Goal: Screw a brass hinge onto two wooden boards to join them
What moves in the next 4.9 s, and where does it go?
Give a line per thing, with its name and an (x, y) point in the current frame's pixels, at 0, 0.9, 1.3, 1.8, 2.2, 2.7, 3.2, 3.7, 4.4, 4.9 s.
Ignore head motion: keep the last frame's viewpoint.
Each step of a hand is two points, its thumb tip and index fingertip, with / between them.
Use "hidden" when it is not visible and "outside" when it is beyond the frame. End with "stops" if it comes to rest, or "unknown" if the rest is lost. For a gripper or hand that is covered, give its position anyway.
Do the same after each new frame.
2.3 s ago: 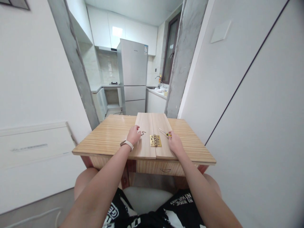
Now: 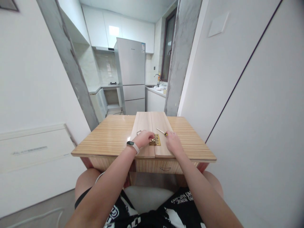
yellow and black screwdriver: (164, 133) (165, 137) (165, 137) (165, 137) (165, 137) (165, 136) (165, 129) (161, 127) (155, 127) (149, 125)
right hand: (169, 136)/(166, 136) (161, 139)/(165, 139) (159, 141)/(165, 139) (159, 140)/(165, 139) (159, 140)/(165, 139) (162, 137)/(165, 138) (167, 131)/(168, 130) (162, 124)/(166, 118) (155, 126)/(157, 117) (149, 120)/(148, 116)

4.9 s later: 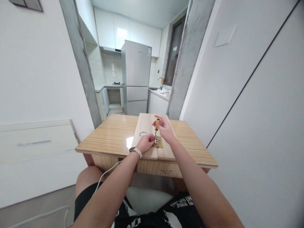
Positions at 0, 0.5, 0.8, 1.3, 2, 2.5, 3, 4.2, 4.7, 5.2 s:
right hand: (156, 122)/(155, 117) (160, 118)/(156, 118) (156, 119)/(156, 120) (157, 118)/(158, 120) (160, 117)/(157, 120) (159, 117)/(156, 119) (156, 118)/(157, 120) (160, 117)/(155, 120) (160, 118)/(155, 121) (154, 120)/(156, 121)

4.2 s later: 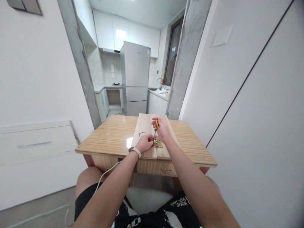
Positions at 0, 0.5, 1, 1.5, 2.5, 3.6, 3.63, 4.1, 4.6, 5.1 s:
right hand: (159, 117)/(154, 120) (158, 118)/(154, 121) (153, 120)/(155, 121) (154, 119)/(156, 121) (158, 118)/(155, 121) (154, 119)/(149, 122) (153, 119)/(149, 123) (156, 119)/(152, 122) (153, 120)/(152, 121) (150, 122)/(154, 123)

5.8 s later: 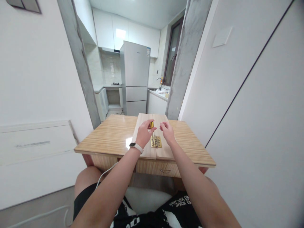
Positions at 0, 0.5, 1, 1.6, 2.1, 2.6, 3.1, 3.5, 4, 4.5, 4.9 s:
right hand: (161, 123)/(160, 125) (165, 136)/(165, 137) stops

